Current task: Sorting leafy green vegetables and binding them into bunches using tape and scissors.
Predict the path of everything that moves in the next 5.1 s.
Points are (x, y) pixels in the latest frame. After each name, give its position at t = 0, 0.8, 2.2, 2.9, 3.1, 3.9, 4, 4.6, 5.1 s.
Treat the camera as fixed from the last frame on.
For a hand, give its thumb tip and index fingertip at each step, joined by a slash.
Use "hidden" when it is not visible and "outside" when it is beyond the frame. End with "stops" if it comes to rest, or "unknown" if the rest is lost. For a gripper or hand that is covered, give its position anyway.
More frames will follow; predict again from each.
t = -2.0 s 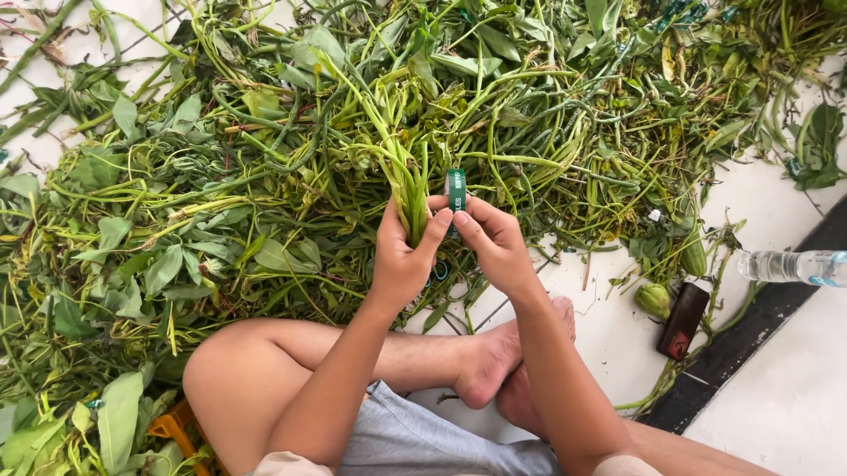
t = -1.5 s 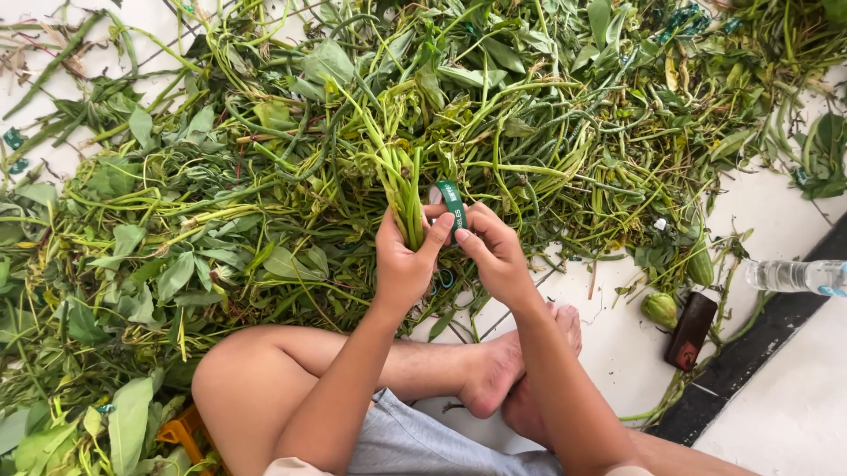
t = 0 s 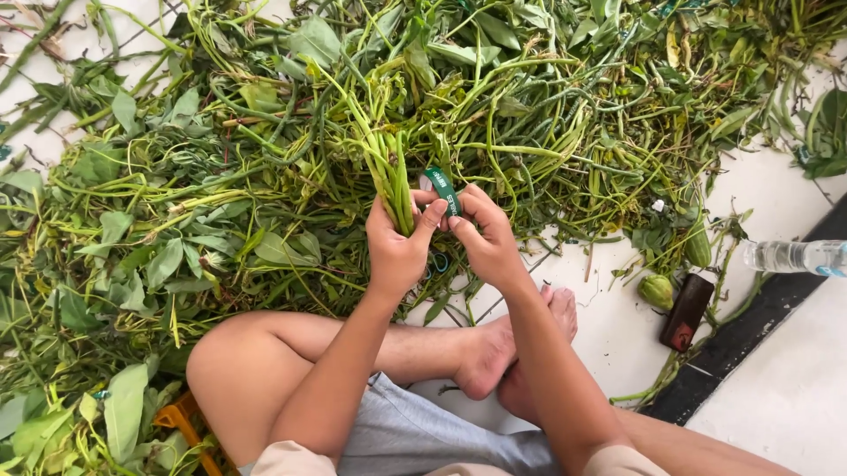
green printed tape roll: (439, 192) (440, 188) (438, 190) (423, 185) (417, 183) (430, 180) (430, 181) (434, 187) (433, 187)
left hand: (441, 204)/(416, 218) (436, 202)/(411, 218) (436, 202)/(411, 218) (435, 194)/(413, 199) (425, 188)/(405, 192) (440, 200)/(429, 204) (441, 199)/(430, 207) (447, 203)/(431, 215) (447, 201)/(432, 213)
right hand: (451, 218)/(441, 227) (442, 211)/(435, 228) (449, 214)/(436, 226) (436, 217)/(435, 218) (439, 208)/(460, 193) (452, 200)/(455, 204) (455, 200)/(454, 204) (458, 207)/(457, 209) (458, 210)/(459, 208)

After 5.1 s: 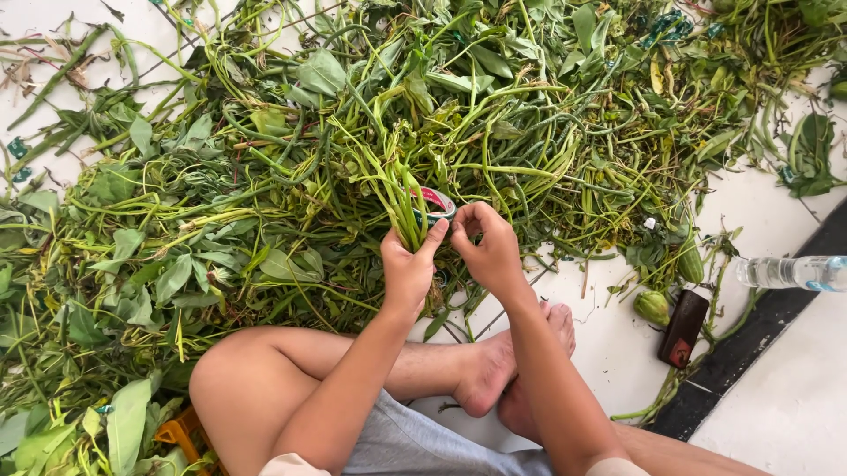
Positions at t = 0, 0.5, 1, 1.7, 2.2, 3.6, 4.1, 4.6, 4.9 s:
bunch of green stems: (404, 205) (404, 205) (375, 206) (382, 210) (388, 211) (383, 215) (385, 203) (419, 197) (417, 198)
green printed tape roll: (431, 206) (432, 203) (405, 195) (411, 198) (415, 202) (438, 200) (481, 218) (442, 214) (460, 237)
left hand: (446, 220)/(431, 232) (448, 221)/(433, 229) (417, 214)/(407, 216) (426, 217)/(416, 218) (432, 218)/(420, 224) (419, 203)/(425, 216) (411, 213)/(390, 211) (412, 243)/(416, 184) (410, 235)/(406, 192)
right hand: (456, 228)/(457, 226) (457, 226)/(461, 225) (472, 210)/(463, 203) (443, 214)/(443, 205) (448, 213)/(446, 215) (520, 190)/(514, 187) (517, 222)/(515, 219) (482, 234)/(479, 233) (473, 230)/(469, 230)

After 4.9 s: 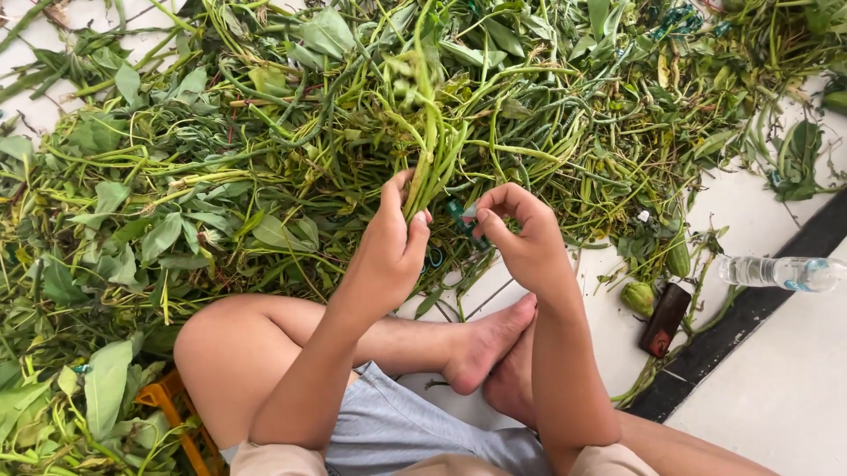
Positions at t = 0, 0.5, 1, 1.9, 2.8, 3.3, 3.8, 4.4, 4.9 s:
bunch of green stems: (426, 178) (463, 190) (470, 190) (425, 197) (437, 203) (421, 206) (397, 186) (399, 162) (385, 166)
green printed tape roll: (466, 221) (449, 230) (436, 212) hidden (401, 166) (401, 158) (447, 176) (445, 209) (421, 201)
left hand: (418, 215)/(415, 173) (436, 248)/(444, 189) (445, 238)/(432, 182) (442, 218)/(431, 235) (446, 211)/(423, 219) (439, 198)/(409, 206) (410, 184)/(388, 189) (401, 172)/(401, 182) (420, 189)/(393, 189)
right hand: (479, 214)/(475, 214) (460, 228)/(455, 226) (456, 212)/(439, 208) (428, 200)/(443, 205) (397, 178)/(421, 159) (407, 173)/(448, 169) (477, 175)/(503, 177) (469, 218)/(456, 203) (443, 250)/(447, 260)

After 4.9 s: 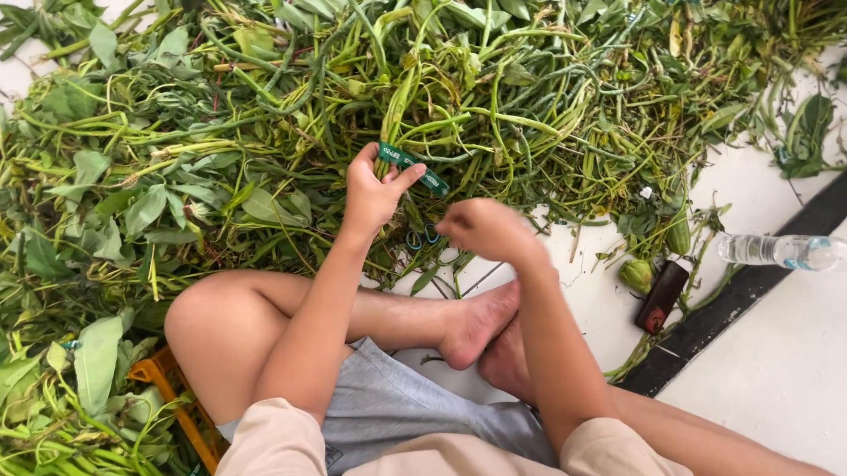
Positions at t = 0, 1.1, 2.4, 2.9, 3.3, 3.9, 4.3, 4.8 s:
green printed tape roll: (426, 177) (430, 177) (440, 171) stops
scissors with blue-black handles: (418, 231) (429, 222) (439, 219) (433, 221) (429, 214) (425, 219) stops
left hand: (425, 165)/(398, 164) (432, 165)/(392, 159) (391, 145)/(401, 166) stops
right hand: (446, 229)/(449, 239) (431, 246)/(451, 243) (450, 223)/(452, 255) (441, 227)/(431, 259) (435, 222)/(416, 248) (424, 235)/(416, 253) (423, 239)/(418, 256) (425, 240)/(421, 258)

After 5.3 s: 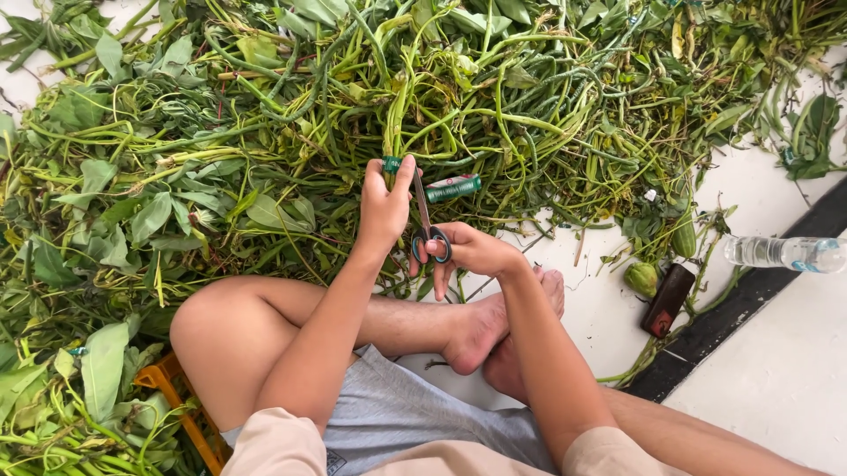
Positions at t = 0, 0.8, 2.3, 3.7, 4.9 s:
bunch of green stems: (393, 140) (390, 142) outside hidden hidden
left hand: (410, 157)/(405, 171) (382, 163)/(383, 172) outside (454, 156)/(437, 144) (440, 148)/(457, 145)
right hand: (426, 244)/(422, 258) (444, 242)/(452, 241) (413, 213)/(394, 199) (534, 130)/(533, 107) (453, 188)/(450, 179)

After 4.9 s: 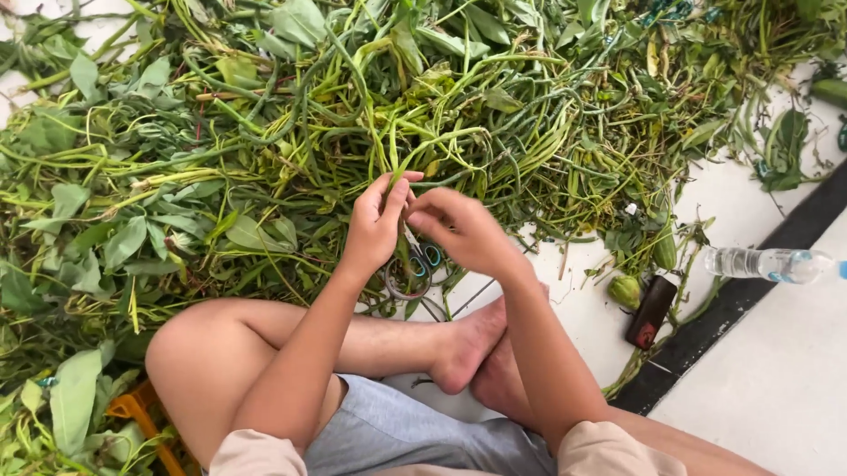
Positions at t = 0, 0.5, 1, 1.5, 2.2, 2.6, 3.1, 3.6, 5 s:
small bunch of green stems: (396, 178) (417, 187) (356, 154) (408, 175) (371, 159) (360, 161) (368, 162) (373, 161) (405, 169)
left hand: (402, 183)/(420, 179) (423, 201)/(435, 198) (362, 168)/(383, 173) (411, 193)/(425, 206) (370, 172)/(396, 174) (361, 177)/(382, 175) (375, 177)/(394, 170) (377, 178)/(398, 176) (415, 185)/(433, 193)
right hand: (417, 223)/(414, 214) (455, 181)/(451, 175) (543, 134)/(528, 135) (422, 198)/(418, 179) (510, 154)/(506, 144) (512, 170)/(515, 161) (529, 164)/(538, 159) (533, 174)/(537, 173) (419, 198)/(423, 192)

